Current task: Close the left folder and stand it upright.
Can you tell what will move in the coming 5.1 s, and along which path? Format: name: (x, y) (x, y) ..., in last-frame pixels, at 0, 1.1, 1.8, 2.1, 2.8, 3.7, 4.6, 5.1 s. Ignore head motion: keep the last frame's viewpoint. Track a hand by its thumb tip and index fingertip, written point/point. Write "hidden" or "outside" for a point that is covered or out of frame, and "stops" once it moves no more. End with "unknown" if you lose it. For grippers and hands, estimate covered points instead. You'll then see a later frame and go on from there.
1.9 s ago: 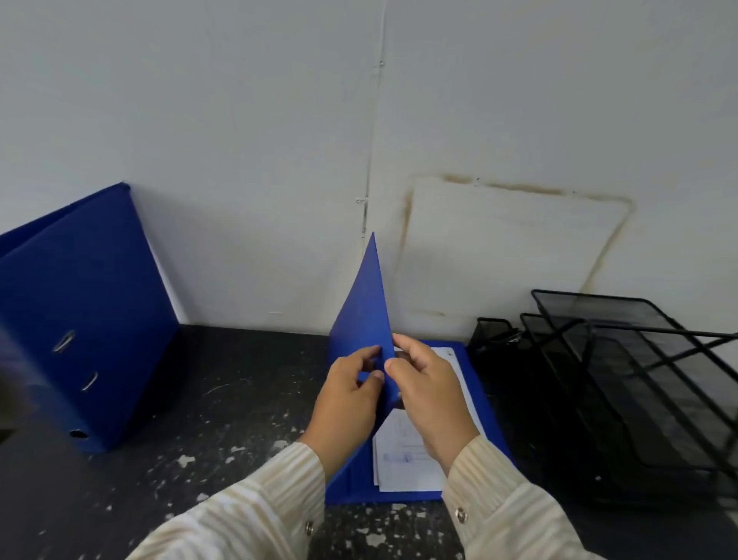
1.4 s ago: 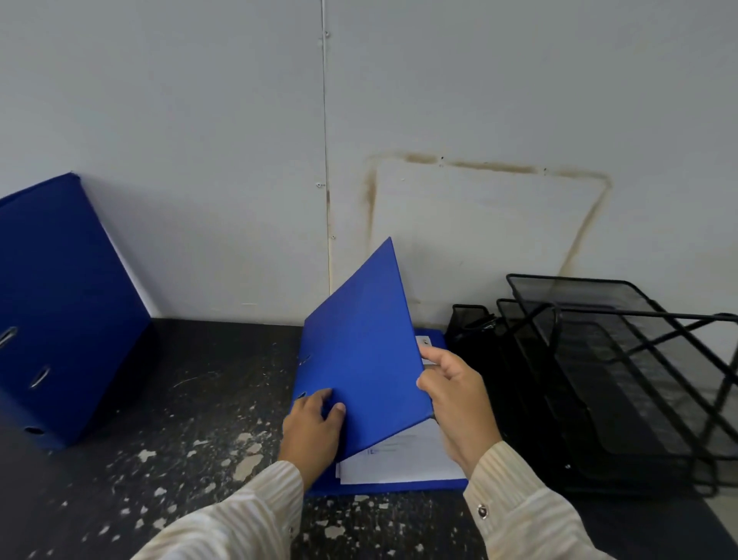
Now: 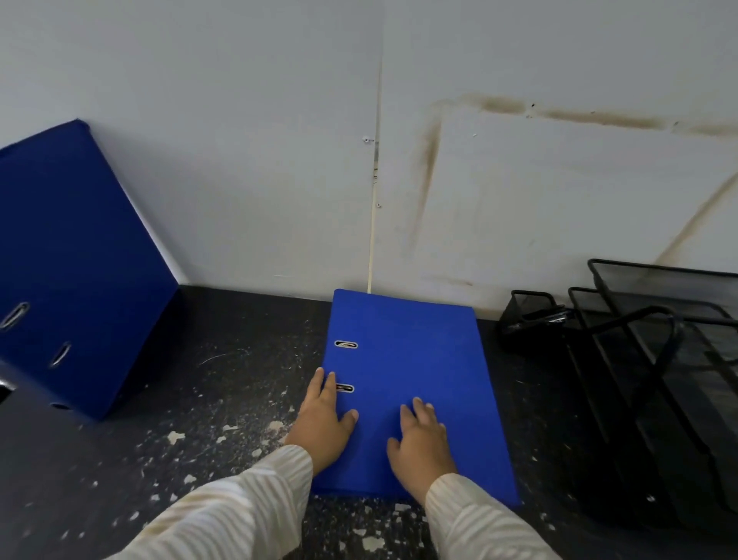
left hand: (354, 406)/(328, 367) (338, 338)/(338, 319) (338, 346)/(340, 328) (339, 366)/(335, 344) (344, 373)/(341, 348) (355, 382)/(326, 361) (356, 381)/(331, 364) (361, 341)/(332, 340)
right hand: (389, 428)/(404, 396) (352, 363)/(362, 338) (354, 397)/(359, 368) (352, 396)/(359, 367) (354, 418)/(367, 374) (356, 420)/(369, 379) (356, 408)/(369, 381) (363, 383)/(367, 342)

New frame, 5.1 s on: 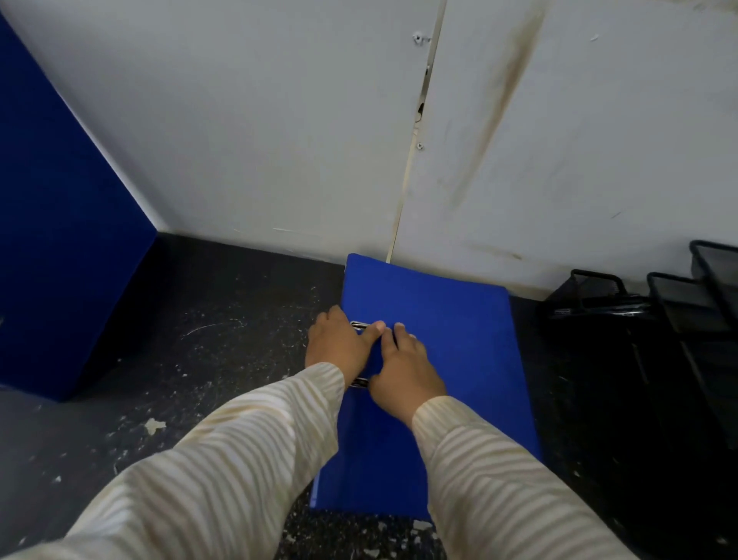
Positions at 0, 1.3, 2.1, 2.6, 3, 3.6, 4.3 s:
blue lever arch folder with white spine label: (429, 383) (431, 385) (432, 386) (432, 388) (433, 387) (436, 393) (463, 441)
left hand: (379, 320)/(342, 314) (380, 365)/(352, 332) (368, 368)/(350, 359) (371, 362)/(352, 376) (368, 364)/(360, 374) (360, 403)/(355, 381) (365, 528)/(351, 425)
right hand: (380, 373)/(386, 322) (364, 402)/(384, 352) (374, 414)/(412, 375) (379, 421)/(417, 386) (381, 418)/(417, 384) (387, 437)/(423, 391) (324, 522)/(433, 462)

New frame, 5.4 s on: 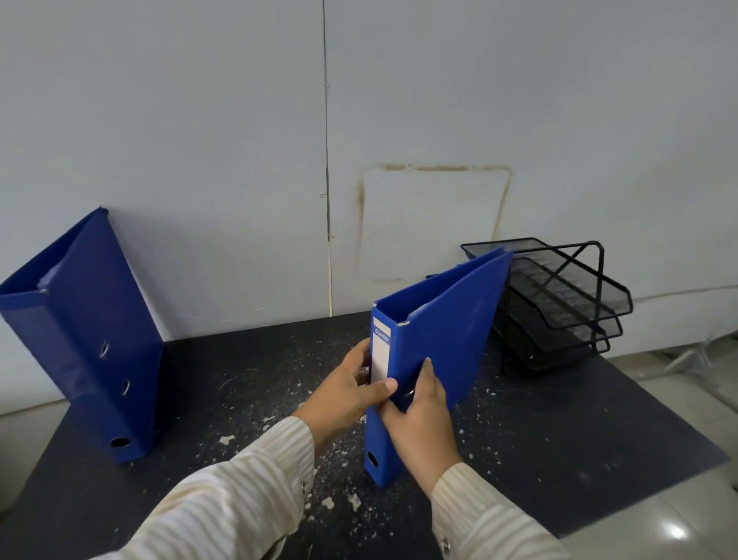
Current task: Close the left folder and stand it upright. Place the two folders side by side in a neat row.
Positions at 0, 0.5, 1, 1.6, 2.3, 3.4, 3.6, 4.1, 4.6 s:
blue lever arch folder with white spine label: (429, 352) (422, 360) (421, 361) (372, 350) (197, 354) (145, 334) (134, 330) (127, 336) (98, 335)
plain blue lever arch folder: (92, 335) (92, 335) (92, 335) (92, 335) (92, 335) (92, 335) (92, 335) (116, 349) (127, 348)
left hand: (399, 382)/(389, 336) (408, 388)/(390, 345) (419, 409)/(406, 366) (379, 397)/(361, 353) (219, 399)/(197, 359) (157, 353)/(130, 325) (135, 329)/(118, 294) (39, 305)/(25, 265) (40, 312)/(47, 283)
right hand: (377, 388)/(420, 351) (381, 395)/(423, 350) (385, 397)/(429, 350) (347, 385)/(381, 332) (188, 409)/(206, 342) (149, 361)/(151, 304) (133, 326)/(129, 254) (132, 319)/(111, 306) (115, 318)/(87, 305)

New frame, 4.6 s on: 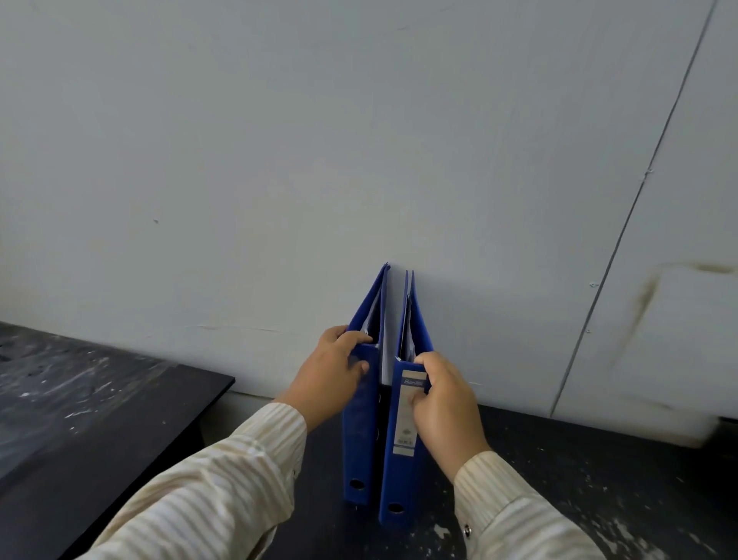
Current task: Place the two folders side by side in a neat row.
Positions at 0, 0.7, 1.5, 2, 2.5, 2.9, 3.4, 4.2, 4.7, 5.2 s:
blue lever arch folder with white spine label: (406, 400) (394, 388) (393, 387) (394, 388) (395, 390) (391, 390) stops
left hand: (363, 358)/(370, 334) (370, 361)/(377, 337) (380, 357)/(376, 352) (380, 357)/(380, 336) (379, 357)/(378, 349) (377, 357)/(374, 354) stops
right hand: (419, 385)/(407, 369) (406, 370)/(399, 357) (409, 373)/(398, 355) (409, 375)/(398, 357) (407, 374)/(402, 365) (381, 374)/(396, 363) (385, 369)/(398, 359) stops

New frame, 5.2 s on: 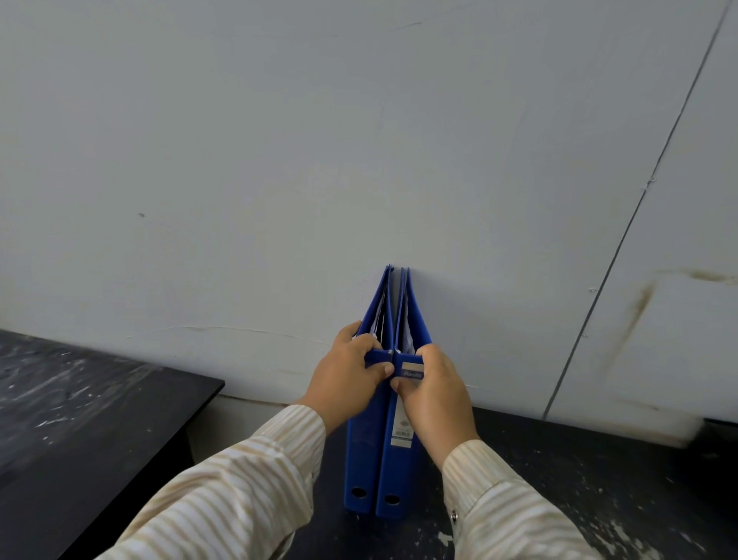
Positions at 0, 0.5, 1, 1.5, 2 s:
left hand: (388, 362)/(383, 358) (388, 369)/(379, 359) (387, 368)/(379, 355) (392, 368)/(383, 331) (410, 354)/(410, 329)
right hand: (393, 374)/(409, 366) (394, 375)/(410, 367) (391, 373)/(408, 363) (395, 370)/(419, 332) (414, 366)/(441, 331)

